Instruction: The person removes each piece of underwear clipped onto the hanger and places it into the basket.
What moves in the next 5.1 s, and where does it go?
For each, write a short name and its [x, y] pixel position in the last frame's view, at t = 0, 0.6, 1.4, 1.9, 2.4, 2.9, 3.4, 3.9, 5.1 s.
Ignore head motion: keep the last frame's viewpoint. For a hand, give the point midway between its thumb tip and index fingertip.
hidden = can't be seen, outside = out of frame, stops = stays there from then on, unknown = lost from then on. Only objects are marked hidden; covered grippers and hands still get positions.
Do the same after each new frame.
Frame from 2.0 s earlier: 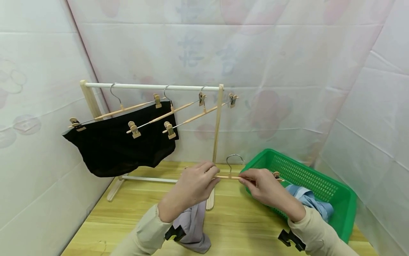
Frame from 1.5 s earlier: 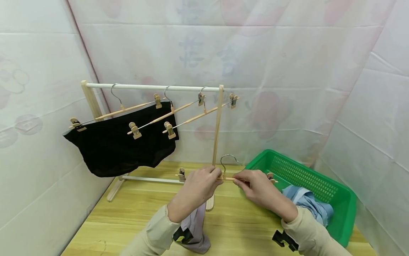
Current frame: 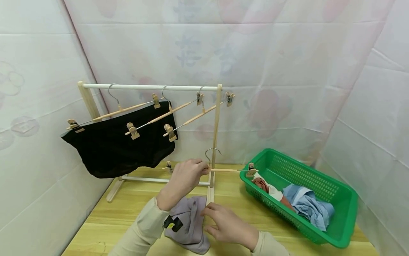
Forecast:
wooden clip hanger: [210, 170] [197, 165] [185, 165] [182, 165] [181, 167] [181, 169] [184, 171] stops
lilac underwear: [190, 225] [187, 224] [186, 227] [198, 223] [250, 197] [273, 164] [273, 164] [275, 172] [278, 180]
left hand: [211, 173] [197, 169] [185, 170] [182, 170] [182, 172] [181, 174] [184, 176] stops
right hand: [204, 225] [193, 226] [192, 236] [207, 226] [258, 195] [285, 166] [283, 167] [285, 173] [281, 150]

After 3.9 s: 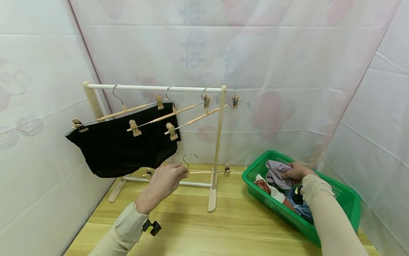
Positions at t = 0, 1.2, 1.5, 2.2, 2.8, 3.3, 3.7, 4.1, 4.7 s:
wooden clip hanger: [189, 172] [190, 172] [188, 171] [185, 169] [182, 169] [175, 161] [162, 147] [148, 136] [123, 124]
lilac underwear: [278, 174] [282, 181] stops
left hand: [189, 177] [190, 177] [189, 176] [186, 174] [182, 173] [174, 165] [161, 151] [147, 141] [122, 128]
right hand: [288, 175] [283, 152] [264, 149] [220, 155] [216, 153] stops

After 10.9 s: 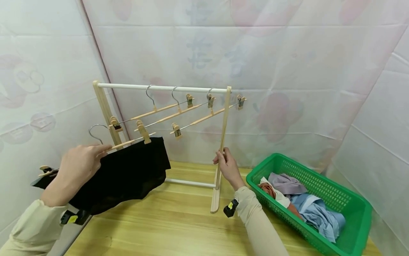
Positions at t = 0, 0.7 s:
black underwear: [118, 176] [135, 193]
wooden clip hanger: [104, 149] [130, 169]
left hand: [106, 151] [131, 171]

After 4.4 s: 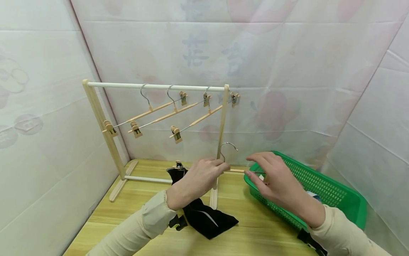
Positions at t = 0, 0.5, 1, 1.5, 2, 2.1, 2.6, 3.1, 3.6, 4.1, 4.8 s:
wooden clip hanger: [225, 170] [230, 174] [235, 176] [241, 176] [245, 177] [245, 176] [245, 177] [245, 178] [245, 179] [244, 179] [235, 178]
left hand: [227, 173] [231, 176] [237, 176] [216, 166] [202, 168] [202, 167] [203, 169] [203, 173] [203, 174] [207, 168] [230, 178]
right hand: [249, 169] [241, 179] [245, 184] [251, 184] [254, 185] [254, 184] [256, 185] [255, 186] [255, 187] [255, 188] [246, 185]

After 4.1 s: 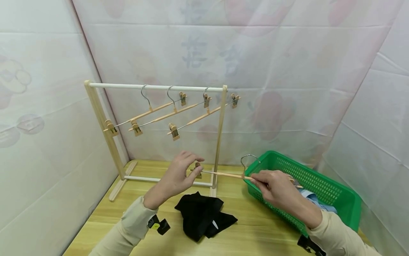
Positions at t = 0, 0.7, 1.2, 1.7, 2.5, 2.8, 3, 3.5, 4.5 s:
black underwear: [203, 215] [203, 215] [203, 215] [203, 215] [203, 215] [203, 215] [200, 214] [200, 214] [217, 211]
wooden clip hanger: [243, 176] [234, 176] [229, 176] [226, 178] [210, 170] [205, 169] [200, 169] [192, 166] [188, 167]
left hand: [207, 166] [229, 175] [231, 180] [228, 181] [213, 174] [208, 172] [204, 172] [196, 171] [191, 170]
right hand: [253, 185] [245, 182] [239, 182] [234, 182] [219, 209] [213, 212] [209, 216] [199, 218] [225, 210]

